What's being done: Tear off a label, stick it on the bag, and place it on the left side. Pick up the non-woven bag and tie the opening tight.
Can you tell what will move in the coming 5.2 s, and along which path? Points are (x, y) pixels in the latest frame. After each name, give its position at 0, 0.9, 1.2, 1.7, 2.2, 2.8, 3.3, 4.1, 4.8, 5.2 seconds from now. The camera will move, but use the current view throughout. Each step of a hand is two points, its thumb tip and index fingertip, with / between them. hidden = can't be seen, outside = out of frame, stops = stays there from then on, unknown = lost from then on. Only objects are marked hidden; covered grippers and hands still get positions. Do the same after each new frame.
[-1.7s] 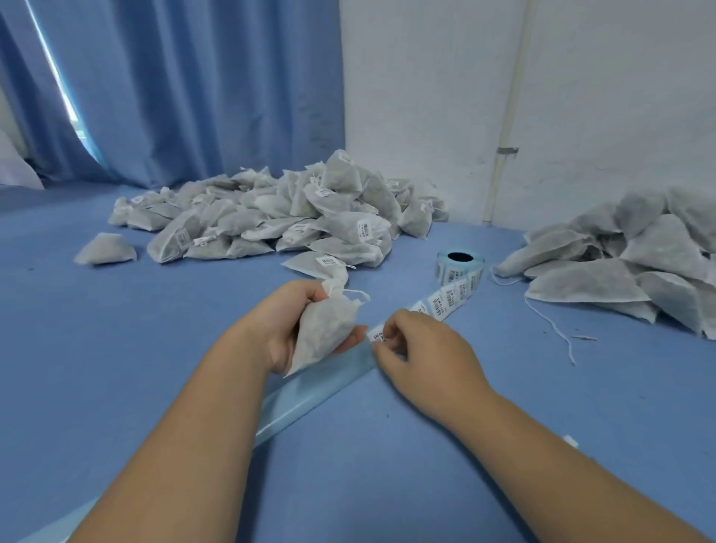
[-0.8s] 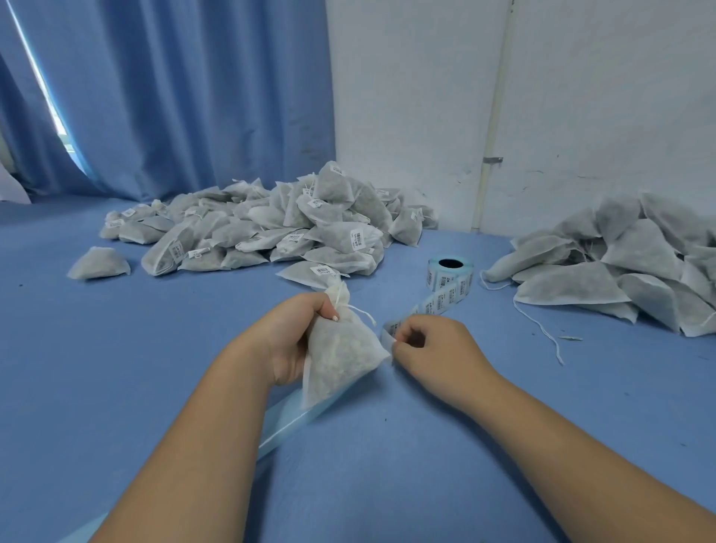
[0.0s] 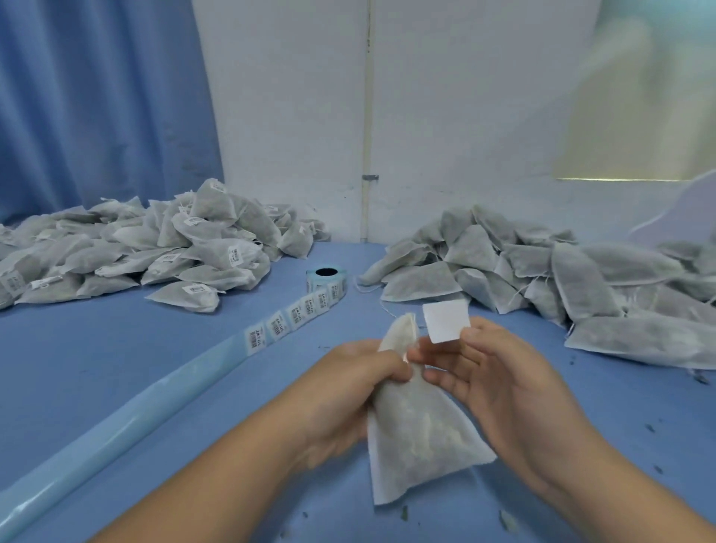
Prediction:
white non-woven drawstring bag: (420, 423) (402, 420) (406, 412) (413, 419) (421, 431) (413, 394) (280, 171) (328, 231) stops
white non-woven drawstring bag: (422, 283) (422, 283) (422, 283) (422, 283) (422, 283) (422, 283) (422, 283) (422, 283) (409, 280) (405, 338)
white barcode label: (446, 320) (433, 362) (421, 375) (414, 367) (435, 381) (410, 359) hidden hidden hidden hidden
left hand: (410, 381)/(425, 369) (439, 397)/(442, 373) (437, 396)/(443, 374) (425, 378)/(440, 358) (434, 371)/(437, 386) (412, 353)/(410, 359) (289, 312)/(313, 316) (346, 344)/(355, 331) (350, 346)/(356, 330) (387, 361)/(386, 304)
right hand: (452, 341)/(427, 334) (445, 383)/(433, 344) (436, 396)/(412, 361) (435, 368)/(446, 332) (440, 367)/(428, 391) (391, 405)/(385, 383) (304, 196)/(322, 192) (404, 307)/(390, 274) (413, 310)/(405, 285) (403, 355)/(400, 335)

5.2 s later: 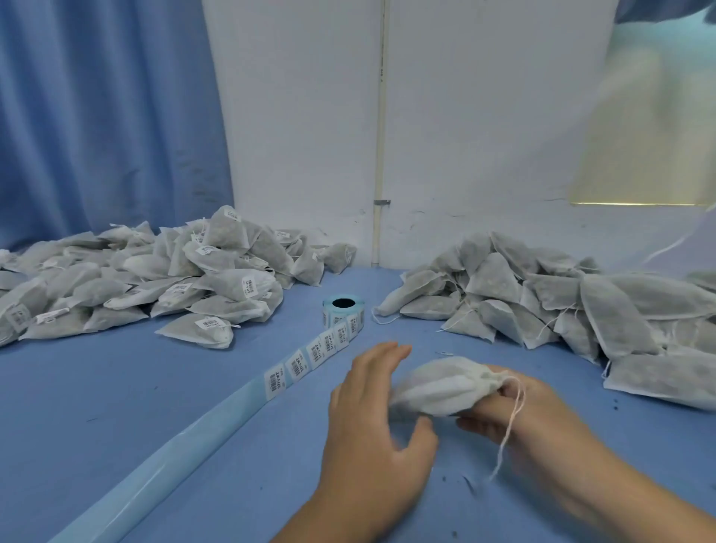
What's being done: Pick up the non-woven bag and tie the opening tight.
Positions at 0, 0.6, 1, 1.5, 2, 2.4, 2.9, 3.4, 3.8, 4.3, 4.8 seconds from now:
white non-woven drawstring bag: (444, 387) (451, 458) (462, 478) (537, 519) (512, 416) (520, 525) outside outside outside outside outside
left hand: (432, 420)/(428, 354) (446, 469)/(484, 382) (537, 513)/(541, 526) (560, 427)/(570, 431) (526, 369)/(547, 387) (563, 416)/(561, 451) (537, 418)/(514, 441) (542, 441)/(528, 476) (547, 440)/(544, 470) (525, 409)/(524, 451) (552, 435)/(529, 474)
right hand: (444, 408)/(437, 383) (484, 456)/(476, 465) (550, 450)/(515, 423) (521, 402)/(521, 418) (542, 392)/(554, 416) (546, 401)/(557, 425) (543, 431)/(544, 438) (534, 463)/(547, 470) (537, 453)/(534, 464) (517, 442)/(521, 429) (516, 448)/(512, 461)

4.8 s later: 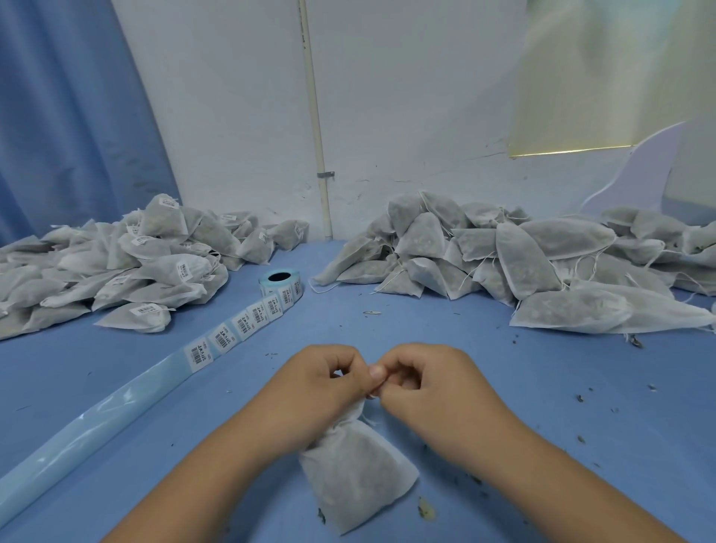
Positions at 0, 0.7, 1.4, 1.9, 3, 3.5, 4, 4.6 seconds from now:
white non-woven drawstring bag: (355, 465) (355, 459) (365, 469) (368, 472) (349, 461) (353, 468) (351, 466) (370, 466)
left hand: (390, 364)/(368, 398) (380, 346)/(368, 388) (377, 340)/(365, 380) (378, 344)/(365, 389) (357, 331)/(364, 369) (369, 344)/(373, 379) (374, 346)/(367, 382) (398, 400)/(404, 394)
right hand: (378, 381)/(368, 391) (372, 373)/(377, 390) (369, 366)/(378, 380) (377, 372)/(385, 385) (402, 353)/(398, 368) (372, 370)/(362, 377) (418, 336)/(413, 319) (453, 321)/(451, 300)

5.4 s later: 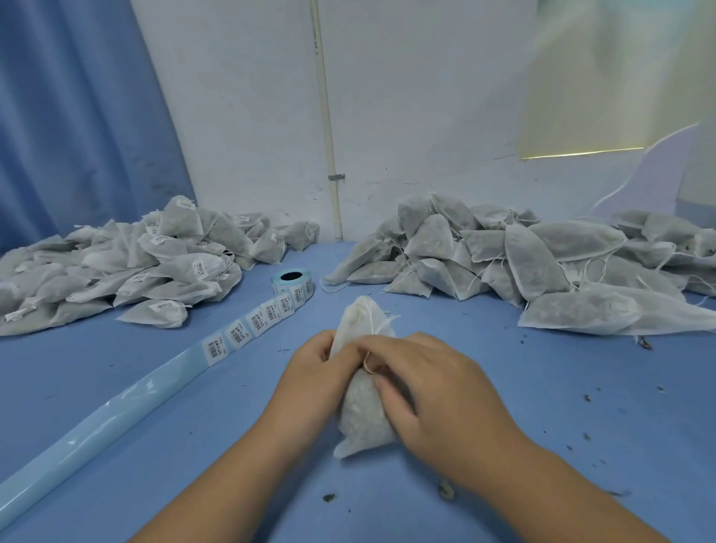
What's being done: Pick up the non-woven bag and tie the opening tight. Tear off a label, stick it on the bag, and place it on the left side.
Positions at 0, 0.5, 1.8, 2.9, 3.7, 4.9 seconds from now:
white non-woven drawstring bag: (365, 386) (303, 395) (149, 344) (167, 353) (177, 358) (393, 394)
white barcode label: (215, 348) (215, 348) (211, 338) (208, 335) hidden (408, 292)
roll of barcode labels with blue backing strip: (258, 320) (258, 320) (249, 309) (252, 307) (256, 309) (270, 310)
left hand: (373, 342)/(366, 358) (324, 372)/(321, 372) (150, 328)/(159, 326) (169, 334)/(176, 329) (184, 339)/(183, 341) (389, 359)/(397, 343)
right hand: (379, 378)/(359, 360) (309, 473)/(297, 406) (200, 344)/(209, 346) (197, 351)/(204, 349) (208, 350)/(211, 341) (423, 306)/(395, 294)

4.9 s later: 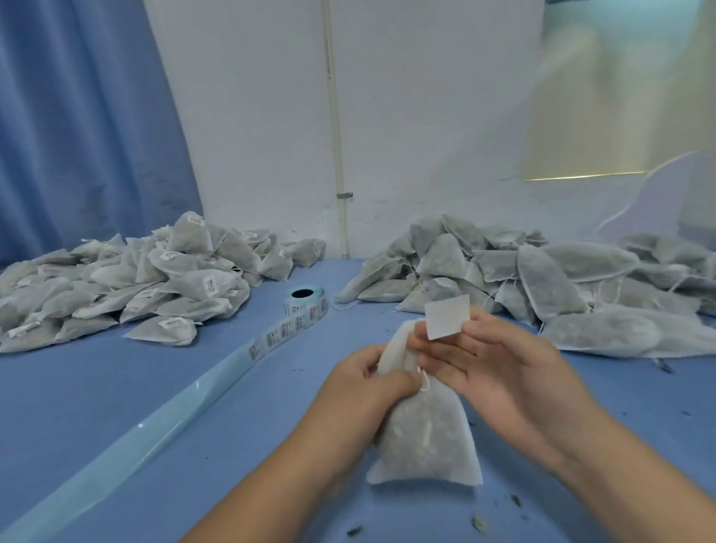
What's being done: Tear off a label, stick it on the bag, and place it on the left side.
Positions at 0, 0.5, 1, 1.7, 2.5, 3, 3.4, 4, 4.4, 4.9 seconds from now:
white non-woven drawstring bag: (425, 420) (405, 406) (399, 400) (401, 396) (440, 421) (389, 390) (386, 378) (237, 245) (257, 260) (257, 260)
white barcode label: (447, 316) (426, 348) (429, 348) (404, 370) (433, 386) (386, 367) (381, 351) (303, 286) (263, 252) (263, 252)
left hand: (421, 383)/(425, 366) (403, 394)/(401, 369) (408, 391)/(392, 355) (398, 383)/(405, 358) (422, 383)/(431, 369) (369, 363)/(367, 358) (287, 340)/(302, 339) (275, 348)/(292, 343) (301, 349)/(312, 348) (348, 318)/(360, 313)
right hand: (461, 330)/(430, 317) (448, 352)/(452, 356) (436, 362)/(437, 349) (402, 403)/(395, 387) (422, 371)/(405, 389) (377, 422)/(377, 406) (378, 380)/(372, 385) (261, 248)/(265, 254) (358, 322)/(352, 324) (396, 327)/(387, 322)

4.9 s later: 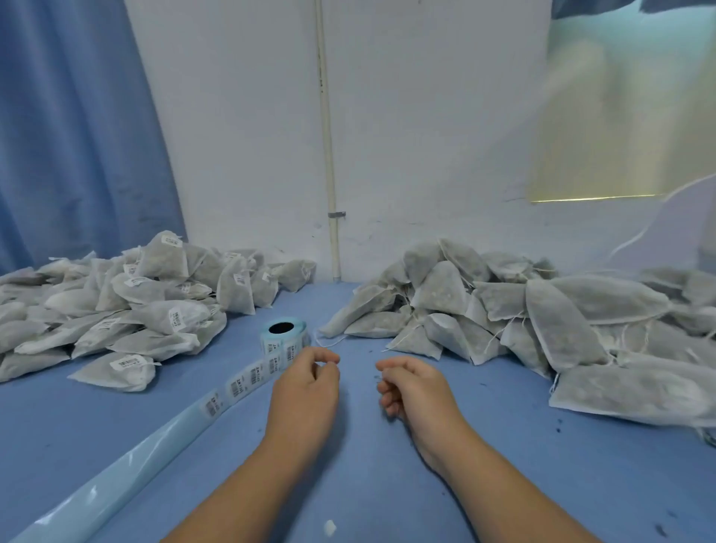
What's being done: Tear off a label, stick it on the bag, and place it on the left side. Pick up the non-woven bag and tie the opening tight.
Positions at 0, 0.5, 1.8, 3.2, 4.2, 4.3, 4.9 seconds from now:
white non-woven drawstring bag: (422, 262) (422, 262) (443, 390) (403, 387) (365, 457) (368, 466) (419, 480)
left hand: (327, 368)/(340, 363) (345, 366)/(356, 371) (357, 373)/(367, 371) (386, 391)/(399, 345) (482, 474)/(490, 498) (503, 485)/(501, 505) (438, 405)/(455, 407)
right hand: (385, 377)/(373, 371) (376, 388)/(364, 373) (455, 452)/(457, 420) (479, 430)/(463, 421) (495, 401)/(483, 392) (494, 399)/(481, 393) (453, 456)/(436, 465)

